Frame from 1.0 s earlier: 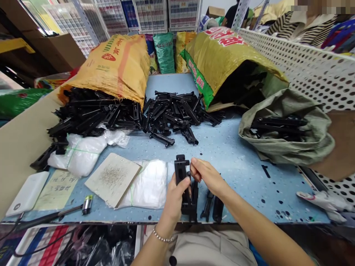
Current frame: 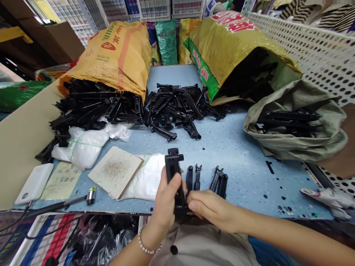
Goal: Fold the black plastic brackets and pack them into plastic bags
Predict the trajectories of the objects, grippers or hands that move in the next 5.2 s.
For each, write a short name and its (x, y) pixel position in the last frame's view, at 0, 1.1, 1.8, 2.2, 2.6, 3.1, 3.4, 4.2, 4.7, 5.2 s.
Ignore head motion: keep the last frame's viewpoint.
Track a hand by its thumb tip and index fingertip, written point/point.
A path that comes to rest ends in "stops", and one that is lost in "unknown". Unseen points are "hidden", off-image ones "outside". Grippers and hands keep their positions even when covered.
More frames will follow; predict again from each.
black plastic bracket: (219, 183) (219, 183) (219, 183) (219, 183) (219, 183) (225, 193) (231, 184) (243, 175) stops
black plastic bracket: (194, 180) (194, 180) (194, 180) (194, 180) (194, 180) (194, 180) (219, 181) (229, 174) stops
black plastic bracket: (176, 183) (171, 176) (195, 204) (195, 204) (195, 204) (195, 204) (205, 180) (207, 193) stops
black plastic bracket: hidden hidden (184, 160) (184, 175) (188, 182) (175, 182) (191, 181) (199, 183) stops
black plastic bracket: hidden hidden hidden hidden hidden hidden hidden (168, 170) (175, 181) (174, 182)
left hand: (178, 173)/(182, 176) (174, 168)/(167, 163) (183, 155)/(185, 152) (183, 168)/(190, 167) (191, 174)/(195, 179) (179, 173)/(180, 171) (185, 173)/(185, 167) (163, 164)/(171, 157) (174, 171)/(180, 169) (169, 171)/(177, 168)
right hand: (190, 209)/(191, 216) (186, 172)/(187, 177) (199, 176)/(200, 181) (201, 181)/(195, 180) (197, 160)/(195, 163) (216, 186)/(215, 180) (220, 170)/(215, 161) (188, 164)/(184, 172) (181, 186)/(186, 186) (190, 189)/(193, 197)

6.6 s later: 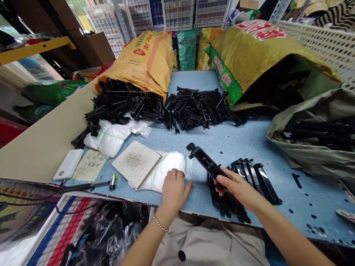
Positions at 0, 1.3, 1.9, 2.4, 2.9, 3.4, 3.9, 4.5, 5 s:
black plastic bracket: (220, 198) (220, 198) (220, 198) (220, 198) (206, 181) (197, 164) (178, 162) (174, 179) hidden
black plastic bracket: (207, 164) (191, 180) (177, 187) hidden hidden hidden hidden hidden hidden
clear plastic bag: (175, 168) (170, 175) (174, 183) (149, 213) (119, 248) hidden hidden hidden hidden
clear plastic bag: hidden hidden hidden hidden (167, 173) (173, 172) (167, 175) (175, 178) hidden
left hand: (184, 178)/(182, 177) (166, 176)/(171, 166) (186, 217)/(197, 193) unknown
right hand: (217, 178)/(214, 181) (201, 188)/(193, 193) (189, 203)/(182, 188) (207, 187)/(189, 184) (216, 168)/(204, 167) (200, 170)/(195, 170) (178, 170)/(176, 173) (179, 190)/(178, 196) (231, 179)/(218, 180)

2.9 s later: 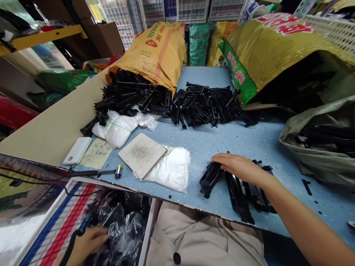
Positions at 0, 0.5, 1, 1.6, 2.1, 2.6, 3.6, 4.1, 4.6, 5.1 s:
black plastic bracket: (256, 194) (256, 194) (256, 194) (256, 194) (256, 194) (256, 194) (256, 194) (256, 194) (256, 194) (218, 178)
black plastic bracket: (240, 198) (240, 198) (240, 198) (240, 198) (240, 198) (206, 171) (181, 154) (184, 179) (155, 206) hidden
black plastic bracket: (211, 178) (203, 160) (183, 157) (179, 174) hidden hidden hidden hidden hidden hidden
clear plastic bag: (172, 167) (178, 166) (172, 169) (181, 172) hidden hidden hidden hidden hidden hidden
clear plastic bag: hidden hidden hidden hidden (172, 168) (178, 167) (173, 172) (176, 167) (153, 198) hidden
right hand: (223, 167)/(210, 164) (206, 166)/(201, 166) (184, 165)/(182, 167) (184, 184)/(182, 190) (237, 179)/(223, 179) (212, 176)/(205, 172) (181, 161)/(181, 163) (190, 183)/(185, 193) (214, 196)/(200, 190) (229, 175)/(222, 171)

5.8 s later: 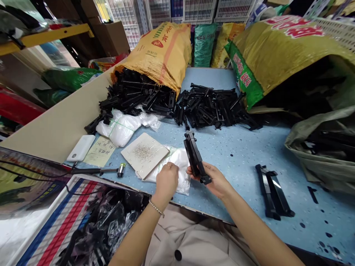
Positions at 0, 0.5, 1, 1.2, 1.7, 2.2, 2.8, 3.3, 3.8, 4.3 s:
black plastic bracket: (274, 192) (274, 192) (274, 192) (274, 192) (274, 192) (275, 194) (223, 171) (199, 160) (186, 154) (188, 155)
black plastic bracket: (196, 157) (194, 154) (186, 153) (193, 166) (180, 184) hidden hidden hidden hidden hidden
clear plastic bag: (177, 168) (178, 169) (175, 172) (175, 172) (178, 178) hidden hidden hidden hidden hidden
left hand: (179, 172)/(179, 173) (175, 167)/(169, 166) (161, 169)/(167, 168) (159, 170)/(167, 159) (186, 213)/(200, 193) (158, 202)/(162, 196) (176, 168)/(170, 170) (176, 169)/(174, 172) (175, 168)/(170, 167) (157, 171)/(166, 168)
right hand: (198, 164)/(192, 167) (195, 161)/(190, 164) (186, 158)/(183, 162) (192, 173)/(186, 181) (185, 194)/(182, 195) (272, 185)/(271, 182) (222, 180)/(217, 175) (197, 169)/(197, 169) (187, 161)/(186, 161) (187, 164)/(185, 163)

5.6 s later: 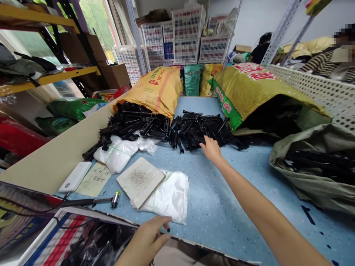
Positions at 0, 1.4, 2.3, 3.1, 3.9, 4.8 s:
black plastic bracket: hidden (199, 180) (275, 217) stops
black plastic bracket: hidden hidden (204, 181) (201, 194) (246, 218) (246, 218)
black plastic bracket: hidden hidden hidden hidden (219, 185) (200, 194)
left hand: (166, 237)/(173, 222) (201, 187)/(185, 174) (209, 174)/(207, 172) (205, 183)/(193, 175) (215, 182)/(208, 172) (193, 183)/(185, 174)
right hand: (201, 144)/(202, 138) (205, 201)/(207, 217) (220, 182)/(213, 186) (209, 202)/(213, 211) (230, 186)/(225, 198) (210, 168)/(211, 176)

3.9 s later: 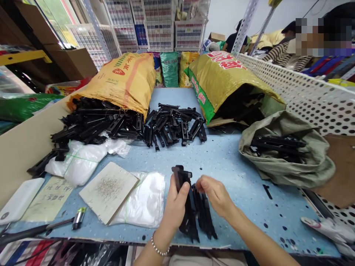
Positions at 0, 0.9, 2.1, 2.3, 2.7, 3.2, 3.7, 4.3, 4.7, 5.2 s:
black plastic bracket: (205, 213) (205, 213) (205, 213) (205, 213) (205, 213) (205, 213) (205, 213) (205, 213) (230, 215) (234, 203)
black plastic bracket: (191, 220) (191, 220) (191, 220) (191, 220) (191, 220) (191, 220) (191, 220) (191, 220) (212, 213) (215, 193)
black plastic bracket: (183, 192) (166, 203) (186, 235) stops
black plastic bracket: hidden hidden (169, 215) (162, 205) (170, 209) (189, 222) stops
black plastic bracket: hidden hidden hidden hidden hidden (185, 151) (184, 219) (167, 209) (169, 215) (170, 240)
left hand: (185, 182)/(181, 170) (164, 185)/(158, 175) (175, 187)/(182, 192) (168, 181)/(179, 189) (163, 194)/(161, 184) (170, 190)/(168, 179) (185, 204)/(191, 207) (164, 196)/(172, 199) (172, 203)/(173, 202) (176, 209)/(187, 240)
right hand: (200, 184)/(197, 195) (184, 165)/(185, 173) (183, 176)/(188, 181) (178, 215)/(182, 213) (182, 152)/(181, 153) (193, 164)/(188, 158) (191, 198)/(191, 191) (175, 243)/(178, 237) (214, 221)/(217, 204) (202, 221)/(190, 203)

